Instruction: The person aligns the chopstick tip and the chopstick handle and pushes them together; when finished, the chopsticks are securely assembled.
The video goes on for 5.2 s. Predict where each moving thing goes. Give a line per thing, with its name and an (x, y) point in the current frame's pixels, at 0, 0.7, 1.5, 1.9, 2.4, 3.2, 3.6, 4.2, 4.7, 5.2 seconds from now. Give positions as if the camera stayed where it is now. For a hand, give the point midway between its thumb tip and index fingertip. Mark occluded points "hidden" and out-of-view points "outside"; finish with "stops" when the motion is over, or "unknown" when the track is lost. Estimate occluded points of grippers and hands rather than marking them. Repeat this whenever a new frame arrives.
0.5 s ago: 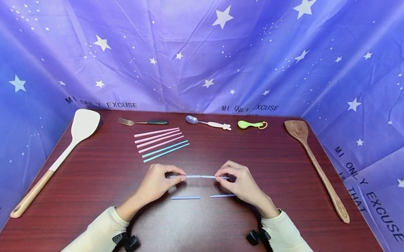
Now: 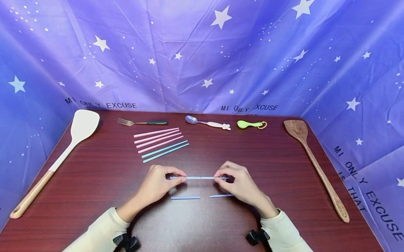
blue chopstick handle: (185, 178) (185, 175) (185, 172) (185, 173) (183, 172) (162, 164) stops
blue chopstick tip: (213, 178) (213, 175) (212, 171) (213, 172) (212, 171) (187, 157) (183, 154) stops
left hand: (189, 179) (188, 177) (183, 174) (184, 175) (178, 173) (153, 167) (150, 166) (150, 166) (164, 173) (182, 200)
right hand: (218, 180) (218, 177) (222, 174) (221, 174) (222, 174) (226, 191) (228, 196) stops

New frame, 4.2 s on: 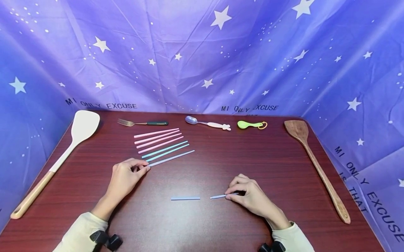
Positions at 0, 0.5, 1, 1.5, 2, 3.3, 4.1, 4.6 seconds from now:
blue chopstick handle: (186, 198) (186, 198) (185, 198) (184, 196) (184, 168) (187, 171) stops
blue chopstick tip: (224, 196) (224, 195) (224, 194) (224, 191) (222, 172) (217, 171) stops
left hand: (150, 167) (164, 174) (182, 201) (180, 195) (180, 170) (184, 172) stops
right hand: (228, 198) (228, 197) (228, 196) (228, 192) (226, 175) (220, 174) stops

